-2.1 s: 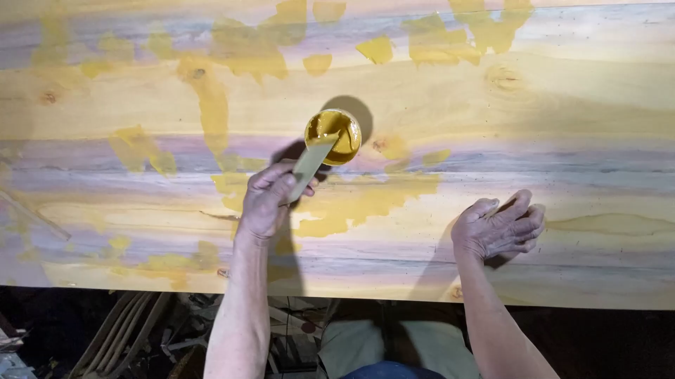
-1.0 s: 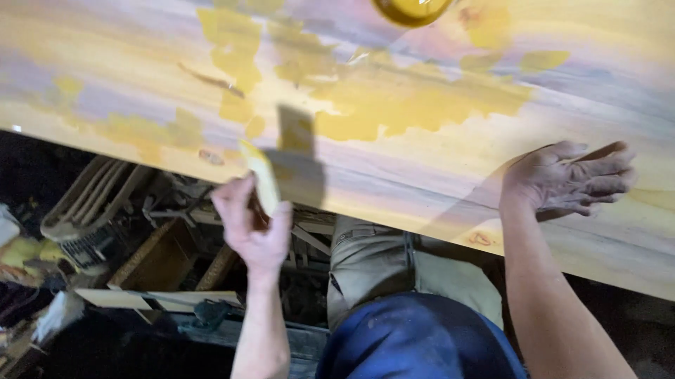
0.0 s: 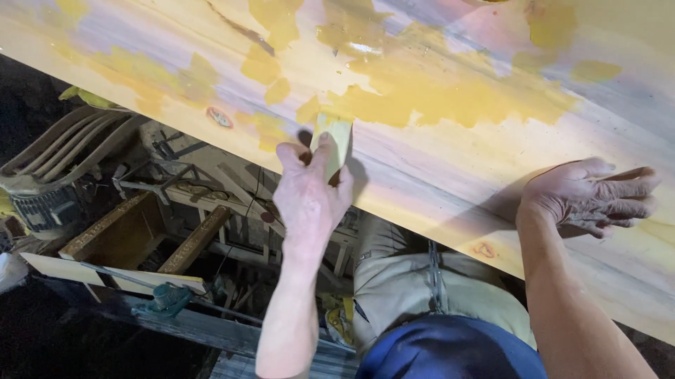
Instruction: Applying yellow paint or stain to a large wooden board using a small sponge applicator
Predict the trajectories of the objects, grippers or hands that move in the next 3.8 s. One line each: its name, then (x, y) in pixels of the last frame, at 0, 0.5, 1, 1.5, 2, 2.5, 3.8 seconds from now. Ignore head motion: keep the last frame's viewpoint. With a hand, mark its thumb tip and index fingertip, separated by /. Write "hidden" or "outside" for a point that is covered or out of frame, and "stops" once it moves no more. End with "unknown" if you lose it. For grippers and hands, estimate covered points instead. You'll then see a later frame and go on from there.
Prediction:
pale yellow flat putty scraper: (331, 145) (335, 177) (344, 156) (320, 199) (311, 207) (305, 197) (316, 178)
left hand: (346, 164)/(326, 136) (343, 195)/(325, 173) (360, 183)/(335, 147) (333, 220)/(313, 192) (322, 221)/(306, 200) (318, 214)/(299, 192) (295, 199)/(309, 177)
right hand: (610, 171)/(656, 181) (616, 175)/(660, 186) (619, 173)/(663, 183) (617, 171)/(662, 184) (627, 169)/(666, 195) (633, 167)/(673, 197) (624, 165)/(662, 185)

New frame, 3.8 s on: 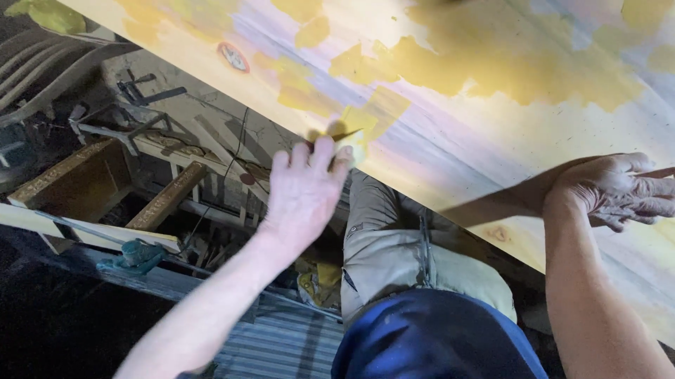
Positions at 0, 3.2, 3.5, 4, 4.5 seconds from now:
pale yellow flat putty scraper: (349, 146) (266, 113) (299, 144) (341, 141) (359, 97)
left hand: (322, 168)/(341, 145) (296, 123)/(267, 108) (315, 153)/(288, 138) (358, 159)/(336, 136) (376, 123)/(351, 97)
right hand: (652, 164)/outside (637, 175)/(657, 191) (631, 166)/(659, 192) (630, 167)/(660, 194) (631, 169)/(669, 184)

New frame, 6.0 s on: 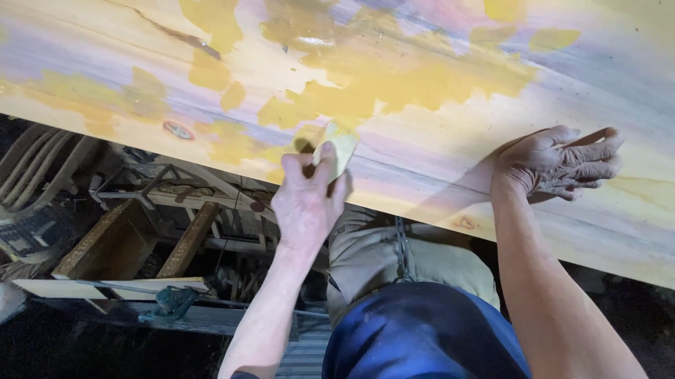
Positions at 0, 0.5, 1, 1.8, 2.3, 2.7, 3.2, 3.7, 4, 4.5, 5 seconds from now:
pale yellow flat putty scraper: (334, 153) (304, 165) (290, 128) (374, 139) (398, 117) (402, 1) outside outside (371, 24) (369, 76) (347, 89)
left hand: (345, 168)/(327, 144) (317, 181)/(307, 162) (273, 153)/(279, 129) (367, 160)/(359, 129) (336, 125)/(396, 96) (387, 46)/(368, 11) outside (392, 13)/outside (354, 27)/(364, 20) (376, 106)/(370, 67) (359, 113)/(339, 85)

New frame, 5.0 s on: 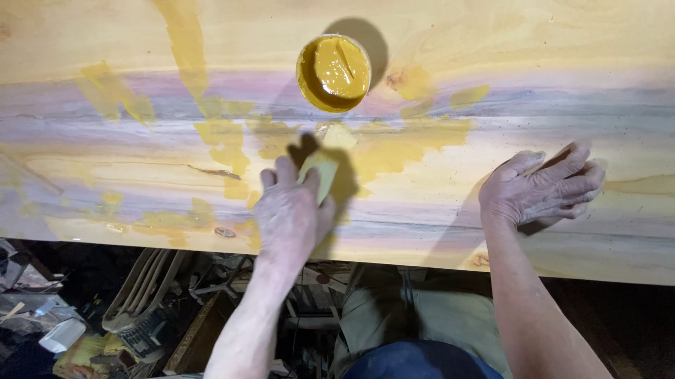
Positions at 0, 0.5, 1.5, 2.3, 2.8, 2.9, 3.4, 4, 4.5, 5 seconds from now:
pale yellow flat putty scraper: (317, 177) (312, 174) (241, 157) (394, 178) (459, 161) (451, 177) (459, 179) (467, 164) (472, 171) (476, 155)
left hand: (332, 191)/(311, 176) (325, 184)/(306, 165) (245, 175)/(244, 147) (398, 199)/(396, 174) (462, 179)/(464, 157) (458, 192)/(458, 171) (470, 190)/(461, 167) (478, 184)/(462, 156) (485, 193)/(465, 159) (489, 176)/(474, 147)
right hand: (536, 158)/(586, 148) (534, 158)/(585, 148) (537, 156)/(585, 149) (536, 151)/(587, 140) outside outside outside outside outside outside

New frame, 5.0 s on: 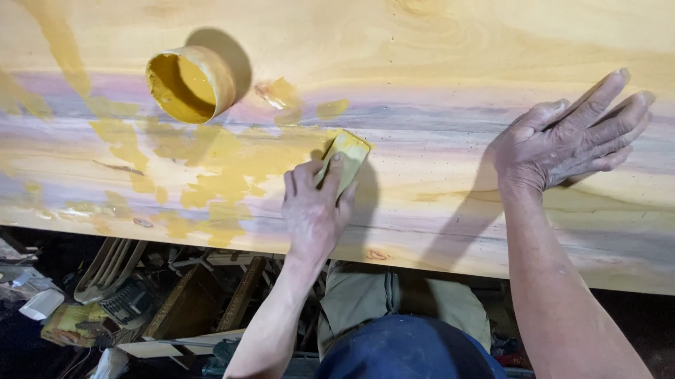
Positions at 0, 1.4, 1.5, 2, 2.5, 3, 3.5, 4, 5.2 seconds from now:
pale yellow flat putty scraper: (343, 164) (359, 165) (352, 173) (304, 188) (340, 188) (349, 192) (338, 182) (313, 175) (303, 163)
left hand: (358, 183)/(337, 158) (368, 182)/(349, 154) (367, 184)/(348, 156) (315, 195)/(304, 171) (338, 205)/(341, 178) (354, 197)/(344, 161) (342, 199)/(341, 169) (321, 196)/(315, 167) (320, 180)/(295, 153)

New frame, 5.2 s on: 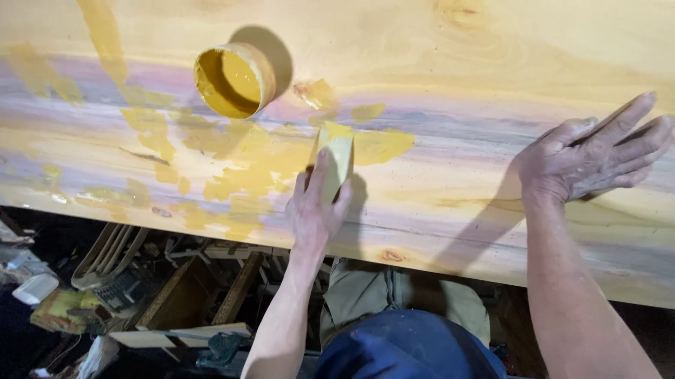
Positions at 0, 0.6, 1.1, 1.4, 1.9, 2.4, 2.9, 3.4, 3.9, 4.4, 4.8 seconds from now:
pale yellow flat putty scraper: (332, 163) (213, 139) (214, 111) (211, 121) (226, 150) (235, 142) (287, 145) outside outside outside outside
left hand: (347, 181)/(325, 154) (220, 167)/(198, 127) (214, 135)/(206, 99) (219, 146)/(203, 111) (219, 173)/(217, 148) (228, 156)/(238, 138) (273, 153)/(295, 144) (521, 33)/outside (550, 23)/outside (551, 30)/outside (548, 10)/outside
right hand: (589, 125)/(655, 98) (595, 123)/(663, 96) (586, 127)/(651, 97) (586, 127)/(649, 99) (590, 130)/(650, 104) (624, 65)/(637, 77) outside outside outside outside outside

